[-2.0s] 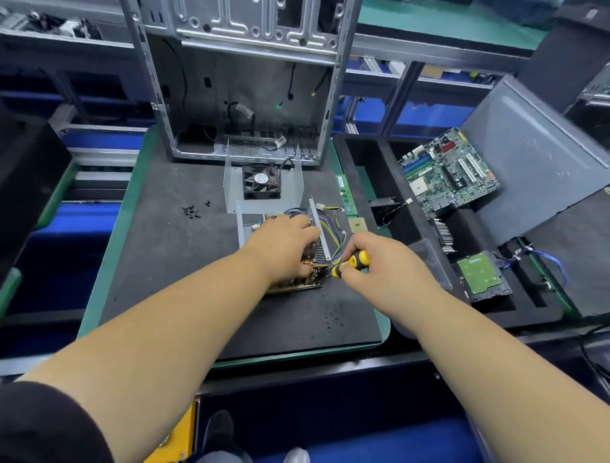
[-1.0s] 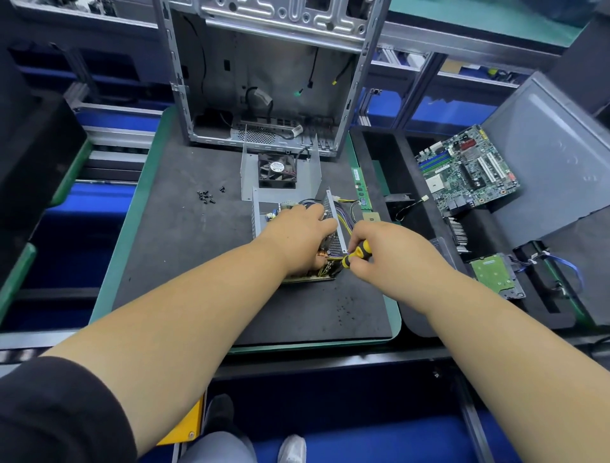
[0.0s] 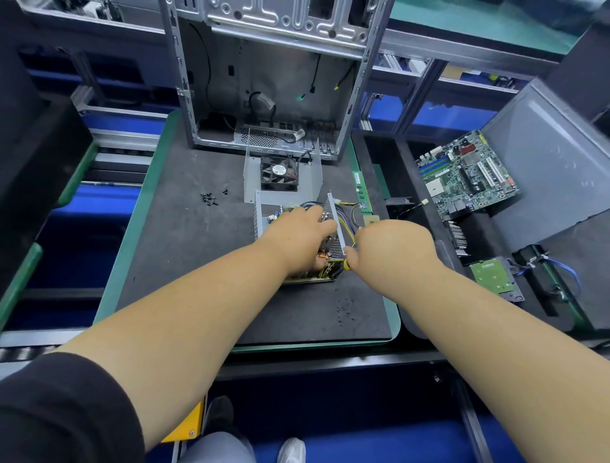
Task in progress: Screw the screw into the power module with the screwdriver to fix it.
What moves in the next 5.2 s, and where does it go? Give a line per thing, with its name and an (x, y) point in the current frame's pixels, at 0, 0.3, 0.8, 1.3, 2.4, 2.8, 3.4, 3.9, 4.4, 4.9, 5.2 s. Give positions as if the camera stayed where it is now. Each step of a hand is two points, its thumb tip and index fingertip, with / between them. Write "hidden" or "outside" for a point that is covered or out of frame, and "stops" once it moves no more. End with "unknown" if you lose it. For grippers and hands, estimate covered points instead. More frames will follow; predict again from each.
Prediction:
yellow and black screwdriver: (347, 264) (343, 256) hidden hidden (348, 255) (349, 253) (389, 234) (430, 211) (401, 166) (273, 136) (256, 128)
left hand: (323, 261)/(321, 234) (325, 261)/(326, 231) (323, 259)/(323, 233) (324, 260)/(325, 231) (325, 261)/(326, 230) (326, 262)/(327, 229) (330, 272)/(321, 234) (331, 276)/(320, 237) (299, 215)/(288, 196) (181, 185)/(186, 175) (207, 187)/(205, 180)
right hand: (346, 241)/(366, 248) (344, 247)/(346, 234) (338, 240)/(351, 234) (350, 233)/(364, 246) (349, 249)/(352, 233) (357, 249)/(356, 237) (385, 228)/(399, 226) (431, 209)/(445, 210) (416, 159)/(418, 159) (280, 131)/(281, 130) (262, 124)/(260, 120)

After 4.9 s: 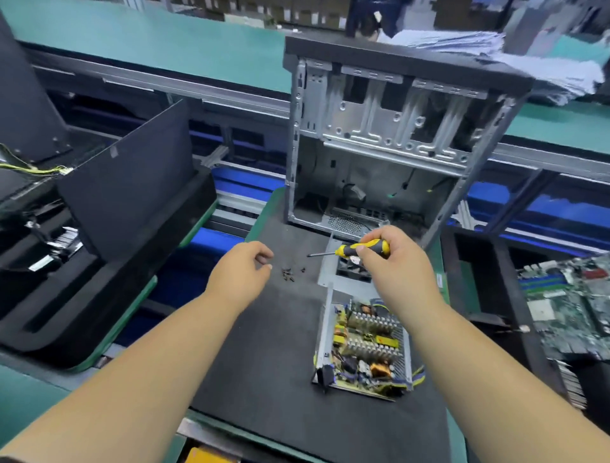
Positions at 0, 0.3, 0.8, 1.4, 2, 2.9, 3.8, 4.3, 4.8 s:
yellow and black screwdriver: (355, 249) (341, 235) (349, 238) (345, 224) (358, 245) (543, 453) (427, 371) (430, 373) (420, 389)
small black screw: hidden hidden hidden (296, 238) (305, 251) (392, 377) (357, 360) (352, 362) (351, 387)
left hand: (268, 266)/(273, 259) (288, 266)/(288, 261) (295, 265)/(293, 267) (291, 238)/(294, 237) (300, 251)/(308, 248) (385, 378)/(392, 375) (351, 364)/(366, 360) (334, 394)/(330, 315) (330, 372)/(326, 322)
right hand: (363, 246)/(363, 246) (348, 232)/(347, 229) (357, 236)/(356, 235) (354, 221)/(353, 220) (367, 243)/(368, 241) (552, 449)/(562, 461) (451, 360)/(449, 368) (451, 367)/(447, 372) (435, 379)/(434, 381)

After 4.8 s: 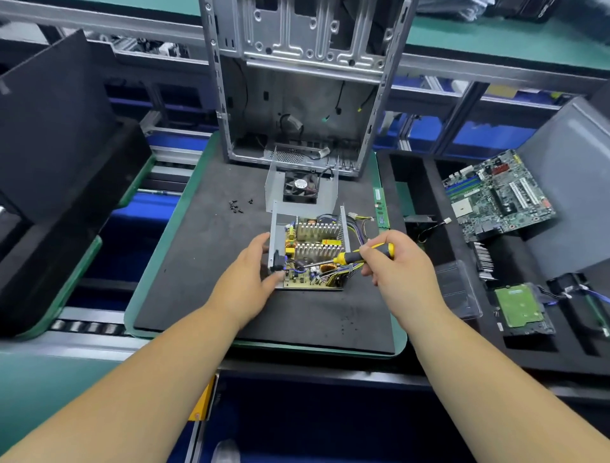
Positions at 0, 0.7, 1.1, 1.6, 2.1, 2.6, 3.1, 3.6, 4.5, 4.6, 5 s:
yellow and black screwdriver: (353, 256) (320, 261) (307, 256) (303, 248) (294, 249) (295, 249) (296, 248) (293, 255) (293, 244) (296, 247) (295, 256)
small black screw: (296, 268) (285, 285) hidden hidden hidden hidden hidden hidden hidden hidden hidden
right hand: (364, 246)/(362, 245) (321, 255)/(325, 258) (303, 251)/(306, 250) (297, 248)/(301, 246) (281, 248)/(293, 241) (283, 236)/(295, 235) (295, 248)/(297, 238) (283, 228)/(310, 242) (293, 240)/(293, 230) (299, 243)/(297, 230) (302, 228)/(314, 241)

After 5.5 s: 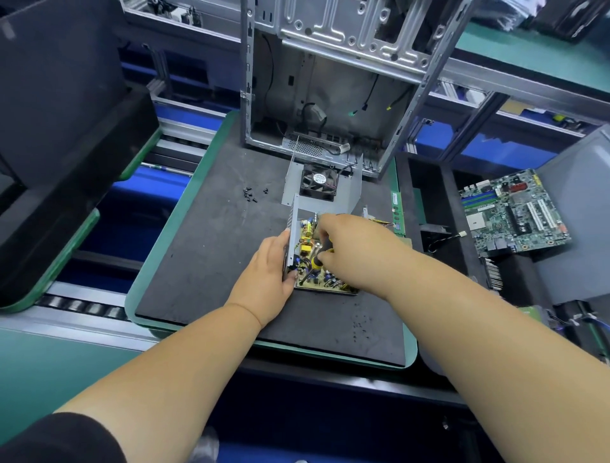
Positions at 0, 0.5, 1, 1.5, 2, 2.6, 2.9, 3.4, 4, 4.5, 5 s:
yellow and black screwdriver: (321, 253) (320, 258) (334, 256) (323, 263) (317, 267) (345, 264) (360, 262) (386, 259) (389, 263) (355, 251) (338, 250)
left hand: (293, 272)/(289, 229) (293, 272)/(290, 229) (294, 271)/(290, 228) (295, 281)/(290, 229) (294, 281)/(289, 223) (295, 283)/(288, 223) (297, 282)/(289, 222) (302, 280)/(291, 218) (299, 290)/(286, 234) (295, 279)/(290, 240) (293, 282)/(287, 240)
right hand: (324, 248)/(327, 241) (330, 247)/(342, 253) (335, 256)/(337, 246) (326, 256)/(325, 245) (315, 261)/(325, 248) (321, 257)/(332, 255) (326, 259)/(343, 256) (385, 250)/(396, 272) (377, 261)/(381, 262) (351, 241)/(352, 253) (332, 242)/(338, 252)

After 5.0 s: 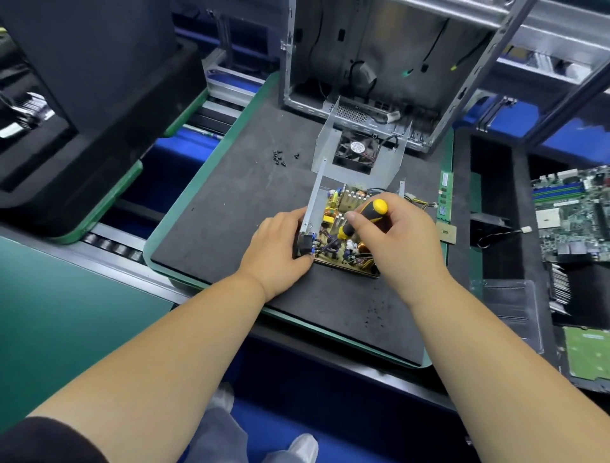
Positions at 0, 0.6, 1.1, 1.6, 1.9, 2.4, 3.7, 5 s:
yellow and black screwdriver: (357, 221) (352, 215) (341, 215) (337, 215) (340, 214) (338, 218) (340, 211) (346, 227)
right hand: (352, 210)/(358, 223) (345, 214)/(353, 202) (327, 199)/(339, 208) (325, 195)/(335, 203) (335, 221)/(339, 217) (329, 221)/(339, 215) (331, 200)/(341, 200) (336, 202)/(367, 217)

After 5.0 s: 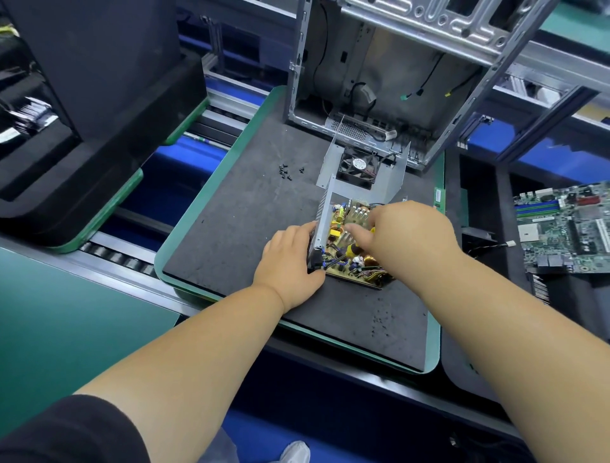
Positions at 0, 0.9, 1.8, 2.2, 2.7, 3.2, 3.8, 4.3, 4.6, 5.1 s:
yellow and black screwdriver: (358, 243) (343, 245) (346, 243) (344, 251) (352, 241) (354, 238) (351, 245) (350, 239) (349, 244) (348, 248)
right hand: (349, 220)/(378, 235) (334, 210)/(370, 229) (351, 214)/(370, 220) (349, 218)/(371, 243) (351, 214)/(382, 232) (350, 218)/(359, 217) (347, 217)/(364, 230) (339, 227)/(366, 228) (345, 219)/(365, 233) (334, 216)/(368, 239)

